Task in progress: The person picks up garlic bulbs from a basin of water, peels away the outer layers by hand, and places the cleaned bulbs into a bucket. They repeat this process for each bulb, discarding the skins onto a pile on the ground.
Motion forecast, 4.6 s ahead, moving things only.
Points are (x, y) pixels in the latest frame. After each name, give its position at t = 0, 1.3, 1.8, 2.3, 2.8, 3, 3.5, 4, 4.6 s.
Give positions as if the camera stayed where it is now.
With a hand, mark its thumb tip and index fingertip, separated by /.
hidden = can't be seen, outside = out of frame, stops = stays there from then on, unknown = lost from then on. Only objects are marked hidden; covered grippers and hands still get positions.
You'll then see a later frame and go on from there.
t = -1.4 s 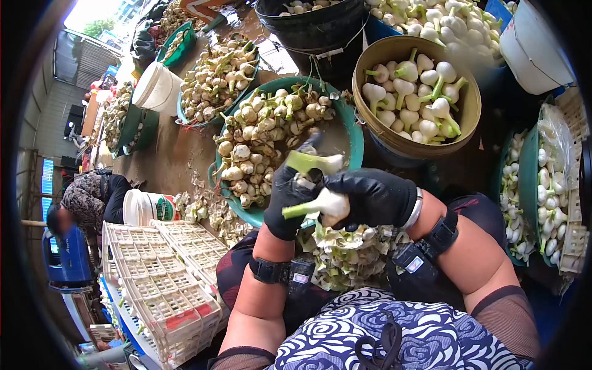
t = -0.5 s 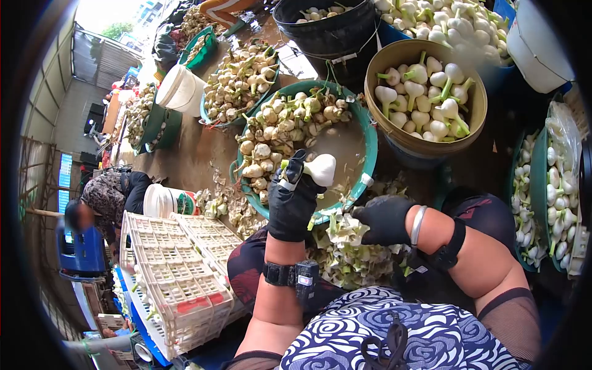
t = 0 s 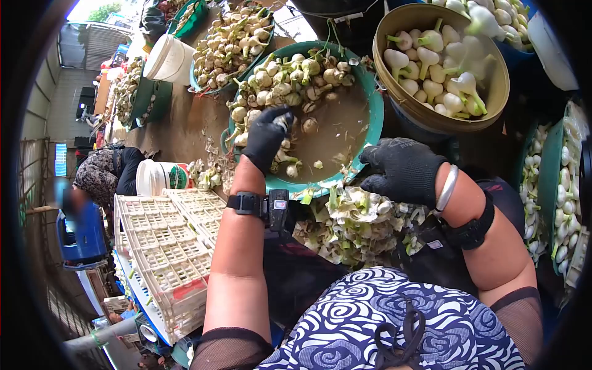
large garlic bulb with long green stem: hidden hidden hidden (332, 121) (348, 133) (346, 126) (322, 229) (303, 292) (349, 277)
left hand: (287, 117)/(290, 112) (252, 68)/(248, 67) (305, 101)/(297, 95) (314, 139)/(315, 134) (348, 159)/(347, 137) (336, 146)/(343, 129) (340, 190)/(341, 163) (311, 211)/(321, 198) (321, 224)/(325, 212)
right hand: (366, 185)/(371, 169) (353, 147)/(355, 129) (346, 146)/(347, 126) (366, 147)/(366, 126) (377, 144)/(377, 122) (383, 149)/(382, 128) (357, 190)/(345, 153) (330, 248)/(340, 201) (345, 238)/(351, 189)

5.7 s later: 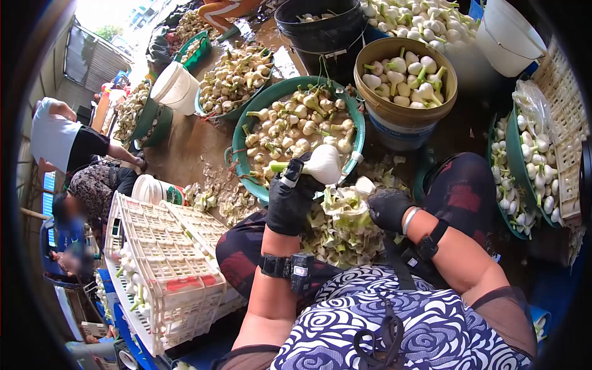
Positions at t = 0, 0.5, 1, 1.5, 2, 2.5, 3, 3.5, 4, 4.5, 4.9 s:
large garlic bulb with long green stem: (322, 165) (343, 173) (359, 174) (331, 150) (398, 49) stops
garlic bulb with green stem: hidden hidden hidden hidden hidden (335, 151) (343, 145) (348, 158) (351, 145) (366, 147) (362, 149)
left hand: (292, 164)/(311, 155) (327, 178)/(331, 166) (357, 179)/(358, 164) (333, 152)/(333, 138) (323, 169)/(319, 160) (327, 156)/(326, 151) (329, 149)/(333, 143) (330, 163)/(336, 149) (335, 153)/(335, 143) (343, 156)/(341, 141) (347, 149)/(347, 141)
right hand: (374, 211)/(373, 208) (376, 167)/(372, 164) (382, 153)/(374, 144) (373, 214)/(369, 208) (380, 137)/(385, 139) (356, 153)/(355, 131) (344, 150)/(340, 138) (349, 146)/(346, 157) (347, 152)/(351, 129) (364, 147)/(359, 158) (361, 138)/(359, 131)

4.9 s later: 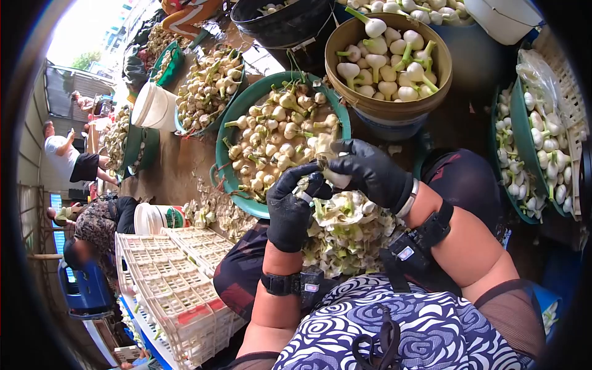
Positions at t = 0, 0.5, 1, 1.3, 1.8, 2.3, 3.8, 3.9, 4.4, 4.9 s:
garlic bulb with green stem: (337, 174) (316, 168) hidden hidden hidden hidden hidden hidden hidden hidden
garlic bulb with green stem: hidden hidden hidden hidden (320, 172) (317, 164) (339, 166) (331, 168) (324, 174) (332, 183)
left hand: (318, 180)/(317, 168) (293, 166)/(299, 164) (344, 194)/(344, 187) (336, 182)/(327, 176) (322, 177)/(319, 172) (316, 171)/(319, 164) (321, 192)/(322, 172) (314, 179)/(319, 171) (316, 186)/(318, 181) (315, 189)/(315, 177)
right hand: (333, 163)/(333, 149) (356, 209)/(356, 204) (359, 151)/(365, 144) (357, 149)/(360, 136) (355, 150)/(357, 138) (343, 155)/(347, 143) (332, 183)/(333, 160) (324, 189)/(325, 162) (321, 197)/(320, 162) (333, 201)/(325, 177)

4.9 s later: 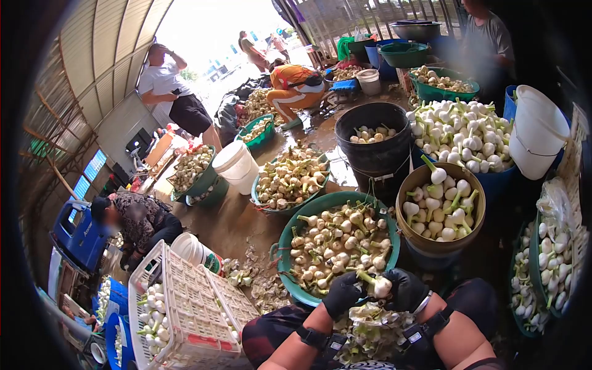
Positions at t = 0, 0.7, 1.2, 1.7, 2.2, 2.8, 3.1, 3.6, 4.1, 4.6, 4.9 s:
garlic bulb with green stem: (380, 287) (380, 281) (372, 277) (375, 283) (370, 278) (373, 286) (358, 271) (387, 189) hidden hidden hidden
left hand: (367, 288)/(370, 280) (371, 273)/(376, 265) (359, 273)/(362, 264) (373, 276)/(375, 270) (361, 272)/(364, 265) (372, 278)/(375, 273) (346, 262)/(353, 261) (374, 185)/(380, 180) (364, 275)/(362, 268) (364, 270)/(368, 263) (363, 269)/(366, 264)
right hand: (377, 299)/(376, 282) (388, 274)/(381, 272) (391, 293)/(389, 286) (384, 286)/(386, 277) (384, 298)/(383, 294) (385, 288)/(385, 284) (390, 316)/(387, 313) (374, 322)/(381, 314) (395, 283)/(396, 275) (380, 284)/(388, 260) (371, 284)/(375, 261)

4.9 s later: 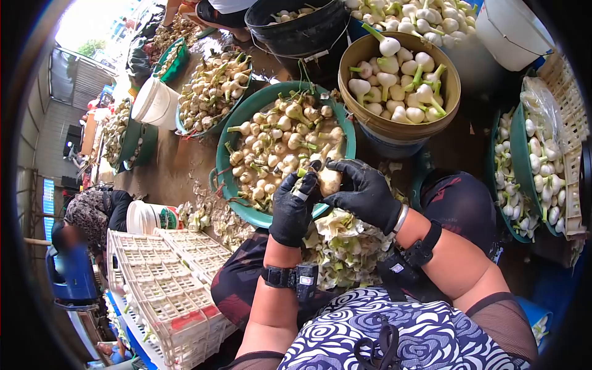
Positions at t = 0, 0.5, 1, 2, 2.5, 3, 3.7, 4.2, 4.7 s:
garlic bulb with short stem: (327, 180) (328, 178) (330, 179) (307, 185) (326, 177) (325, 120) (375, 104) (402, 97) (402, 97)
left hand: (312, 179)/(315, 170) (307, 181)/(313, 173) (314, 188)/(315, 179) (283, 182)/(294, 174) (306, 181)/(311, 172) (291, 143)/(306, 125) (309, 184)/(307, 182) (303, 189)/(311, 171) (317, 186)/(321, 175)
right hand: (330, 200)/(327, 166) (330, 189)/(326, 163) (333, 181)/(329, 166) (345, 231)/(336, 219) (341, 193)/(353, 180) (364, 224)/(362, 223) (365, 213)/(365, 204) (328, 196)/(319, 169) (332, 192)/(328, 170)

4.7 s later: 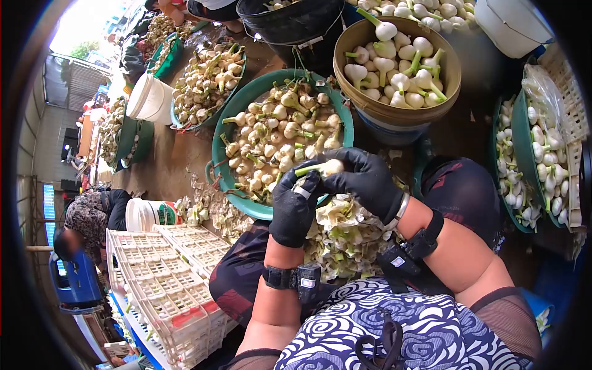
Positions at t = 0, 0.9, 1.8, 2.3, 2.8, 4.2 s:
small garlic bulb with green stem: (330, 167) (330, 194) (334, 208) (324, 189) (321, 168) hidden
left hand: (312, 174)/(317, 163) (303, 181)/(307, 165) (325, 194)/(330, 171) (307, 185)/(312, 173) (315, 170)/(311, 153) (311, 173)/(316, 168)
right hand: (328, 181)/(324, 158) (331, 175)/(327, 189) (331, 185)/(329, 201) (332, 184)/(327, 169) (358, 220)/(350, 215) (331, 191)/(327, 158)

